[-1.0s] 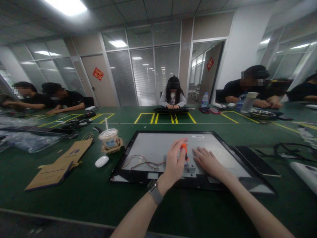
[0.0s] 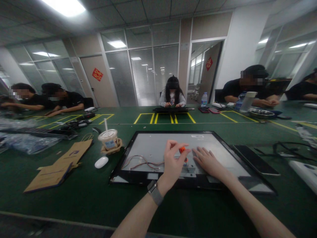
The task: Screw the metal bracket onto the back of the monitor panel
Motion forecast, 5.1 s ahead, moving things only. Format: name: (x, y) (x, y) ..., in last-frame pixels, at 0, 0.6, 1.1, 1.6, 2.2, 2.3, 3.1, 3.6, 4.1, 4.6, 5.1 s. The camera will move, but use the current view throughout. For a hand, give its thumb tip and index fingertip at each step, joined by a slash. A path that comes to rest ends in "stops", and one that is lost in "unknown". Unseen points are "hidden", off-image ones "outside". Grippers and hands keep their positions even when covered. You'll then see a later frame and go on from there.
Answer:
left hand: (188, 149)/(188, 146) (184, 147)/(189, 143) (187, 147)/(193, 144) (185, 147)/(190, 147) (182, 145)/(188, 142) (181, 145)/(189, 143) (186, 147)/(188, 145) stops

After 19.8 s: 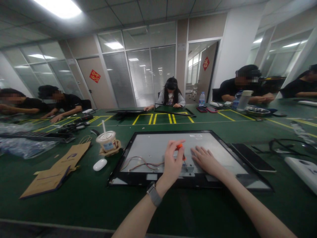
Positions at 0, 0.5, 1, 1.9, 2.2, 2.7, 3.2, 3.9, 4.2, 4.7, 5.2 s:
left hand: (182, 147)/(185, 142) (184, 147)/(186, 143) (184, 148)/(186, 143) (178, 146)/(185, 141) (184, 148)/(186, 144) (186, 149)/(188, 144) (185, 148)/(187, 144) (182, 148)/(186, 140) (187, 149)/(187, 144) stops

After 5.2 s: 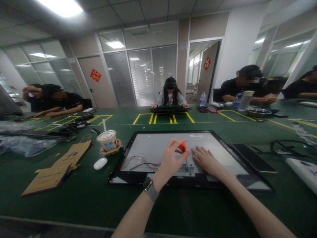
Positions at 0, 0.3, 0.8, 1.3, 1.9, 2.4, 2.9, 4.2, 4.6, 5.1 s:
orange and black screwdriver: (185, 154) (185, 154) (184, 154) (183, 153) (183, 152) (182, 152) (182, 151) (172, 148) stops
left hand: (188, 151)/(188, 141) (186, 150)/(187, 140) (187, 150)/(187, 140) (185, 150)/(186, 139) (182, 150)/(185, 137) (183, 149)/(184, 137) (186, 148)/(183, 138) (175, 145)/(175, 137) (179, 147)/(180, 140) (177, 148)/(179, 140)

